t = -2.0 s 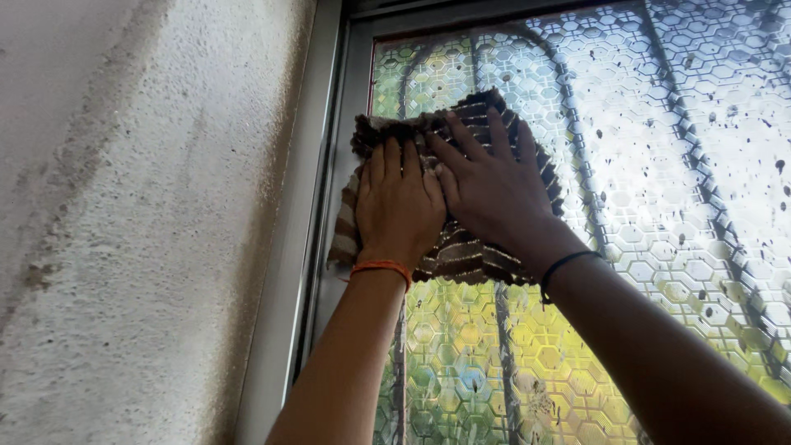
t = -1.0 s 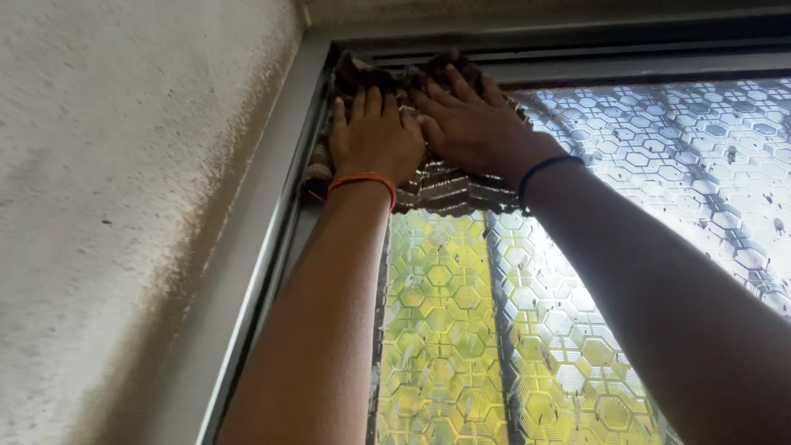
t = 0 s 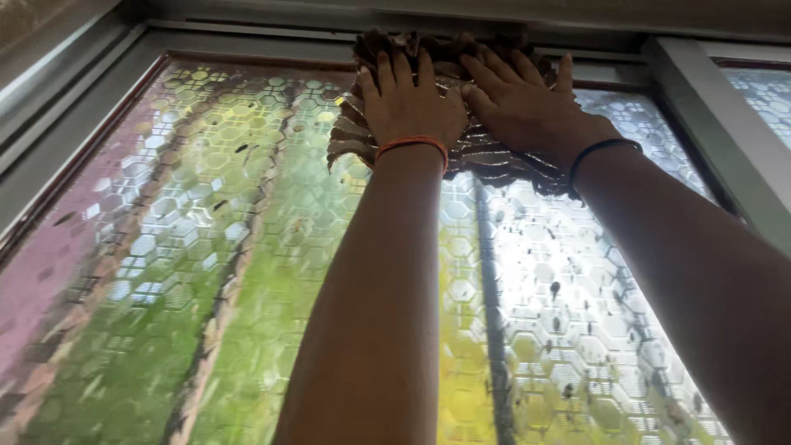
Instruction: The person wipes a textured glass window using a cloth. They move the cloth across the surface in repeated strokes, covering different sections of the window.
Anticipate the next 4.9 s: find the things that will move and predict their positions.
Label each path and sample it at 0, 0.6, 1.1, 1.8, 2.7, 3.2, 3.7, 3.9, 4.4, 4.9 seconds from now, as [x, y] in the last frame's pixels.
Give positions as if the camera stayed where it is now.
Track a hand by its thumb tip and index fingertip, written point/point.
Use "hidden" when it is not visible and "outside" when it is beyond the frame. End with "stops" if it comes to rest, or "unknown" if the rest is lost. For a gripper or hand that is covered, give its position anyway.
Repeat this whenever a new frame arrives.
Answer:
brown striped cloth: [465, 111] [578, 127] [551, 152] [333, 132] [236, 101] [306, 105] [504, 126] [557, 124] [601, 168] [643, 148]
left hand: [454, 89]/[417, 48] [571, 104]/[550, 66] [540, 116]/[528, 87] [306, 103]/[296, 72] [217, 76]/[180, 45] [285, 78]/[253, 39] [487, 107]/[455, 66] [539, 99]/[515, 68] [587, 131]/[559, 103] [644, 124]/[593, 95]
right hand: [468, 92]/[470, 55] [581, 106]/[590, 69] [556, 120]/[582, 95] [330, 96]/[365, 69] [206, 85]/[193, 46] [300, 81]/[312, 45] [504, 106]/[518, 66] [559, 109]/[558, 86] [608, 141]/[622, 108] [648, 145]/[663, 76]

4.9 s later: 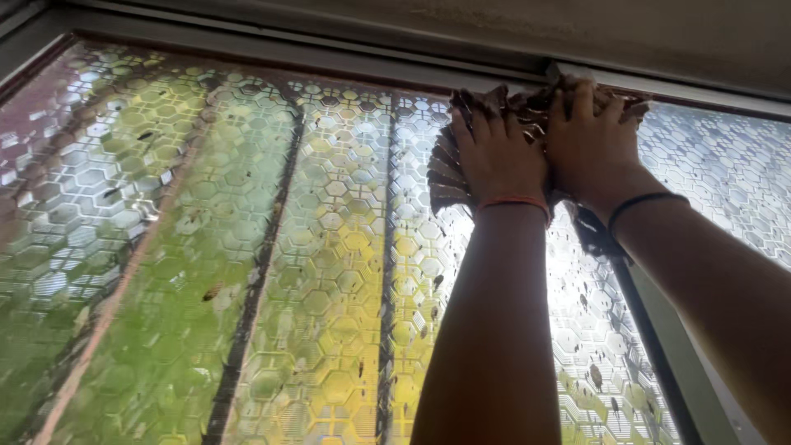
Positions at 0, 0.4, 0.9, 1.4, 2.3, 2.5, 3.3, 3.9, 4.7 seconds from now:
brown striped cloth: [544, 158] [541, 163] [438, 191] [203, 136] [221, 109] [282, 121] [492, 152] [386, 148] [192, 95]
left hand: [542, 136]/[503, 107] [547, 147]/[524, 113] [424, 146]/[407, 114] [166, 120]/[157, 123] [184, 78]/[159, 44] [243, 95]/[223, 60] [481, 128]/[467, 79] [367, 117]/[339, 67] [156, 59]/[155, 29]
right hand: [549, 155]/[561, 95] [558, 168]/[556, 148] [440, 155]/[468, 126] [191, 100]/[209, 83] [186, 67]/[217, 32] [251, 79]/[282, 42] [479, 110]/[490, 83] [389, 110]/[410, 73] [181, 63]/[202, 27]

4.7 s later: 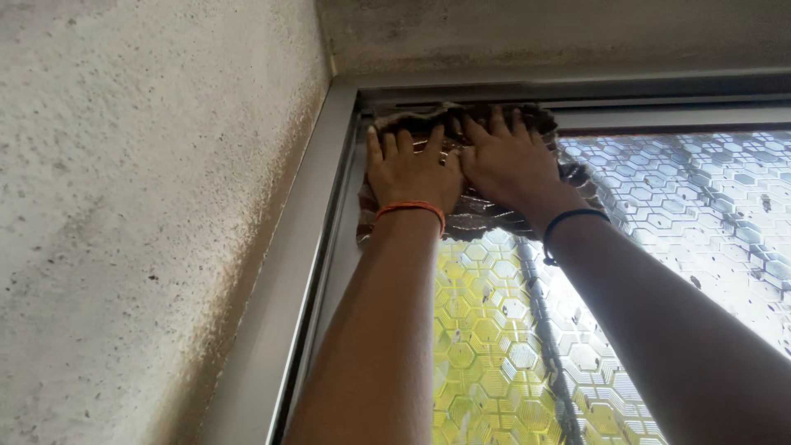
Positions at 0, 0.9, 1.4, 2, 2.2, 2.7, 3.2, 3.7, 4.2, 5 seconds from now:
brown striped cloth: [467, 176] [621, 187] [786, 177] [749, 194] [659, 193] [462, 189] [445, 173] [517, 176] [670, 170] [783, 196]
left hand: [452, 151]/[433, 125] [610, 164]/[559, 137] [777, 159]/[712, 135] [744, 170]/[697, 138] [644, 170]/[603, 139] [448, 163]/[409, 141] [414, 152]/[388, 127] [496, 155]/[464, 131] [661, 154]/[616, 123] [780, 170]/[729, 138]
right hand: [465, 150]/[467, 115] [644, 155]/[626, 128] outside/[772, 118] [763, 158]/[757, 128] [674, 158]/[676, 127] [471, 167]/[473, 141] [421, 170]/[411, 131] [511, 154]/[506, 122] [670, 148]/[652, 116] [777, 162]/[785, 129]

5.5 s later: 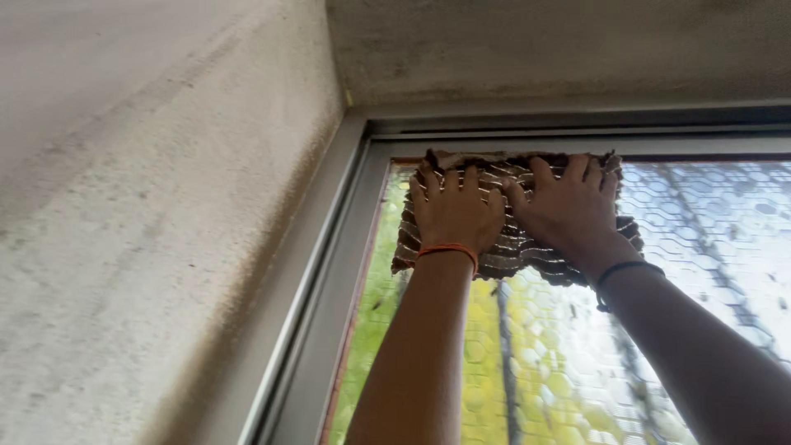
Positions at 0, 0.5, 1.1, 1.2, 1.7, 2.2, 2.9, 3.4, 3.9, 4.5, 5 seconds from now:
brown striped cloth: [513, 218] [445, 220] [483, 285] [519, 277] outside outside [527, 329] [474, 391] outside outside [573, 444]
left hand: [497, 191]/[467, 162] [432, 194]/[399, 175] [475, 255]/[452, 214] [514, 250]/[496, 205] outside/[770, 193] outside [517, 303]/[498, 255] [461, 346]/[440, 298] outside/[768, 365] outside [554, 410]/[524, 347]
right hand: [512, 184]/[538, 156] [441, 192]/[449, 168] [495, 251]/[495, 216] [532, 246]/[527, 209] outside outside [537, 291]/[551, 248] [481, 357]/[489, 303] outside outside [575, 393]/[588, 336]

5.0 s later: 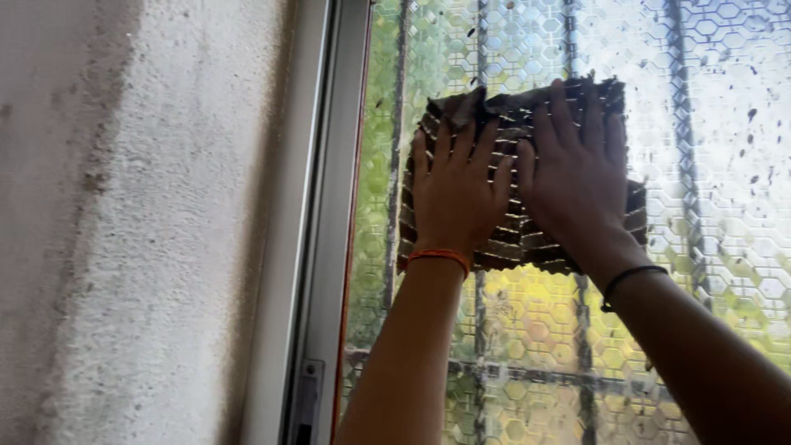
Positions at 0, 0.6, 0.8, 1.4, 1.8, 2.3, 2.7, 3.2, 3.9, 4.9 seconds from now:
brown striped cloth: [519, 179] [475, 195] [604, 202] outside [745, 283] [455, 227] [432, 241] [490, 346] outside [476, 206]
left hand: [507, 157]/[492, 118] [468, 167]/[443, 134] [598, 171]/[565, 133] outside [757, 260]/[747, 219] [444, 195]/[435, 161] [421, 209]/[417, 167] [473, 309]/[455, 264] outside [465, 172]/[452, 134]
right hand: [525, 146]/[545, 105] [483, 166]/[491, 120] [615, 169]/[627, 119] outside [770, 249]/outside [466, 194]/[484, 148] [437, 214]/[440, 169] [501, 322]/[493, 267] outside [485, 175]/[498, 131]

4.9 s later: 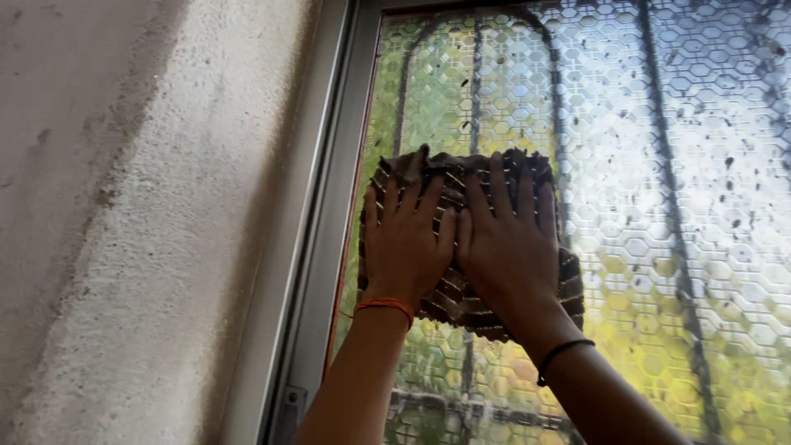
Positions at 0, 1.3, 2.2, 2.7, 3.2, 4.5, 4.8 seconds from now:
brown striped cloth: [460, 244] [718, 187] [613, 266] [426, 254] [464, 335] [693, 300] [530, 263]
left hand: [449, 211]/[438, 176] [705, 155]/[677, 121] [601, 235]/[600, 181] [409, 230]/[405, 183] [449, 295]/[432, 238] [691, 260]/[665, 202] [516, 227]/[502, 176]
right hand: [467, 214]/[480, 174] [729, 153]/[729, 110] [613, 226]/[625, 182] [419, 219]/[431, 182] [465, 298]/[467, 252] [690, 275]/[704, 211] [528, 237]/[542, 188]

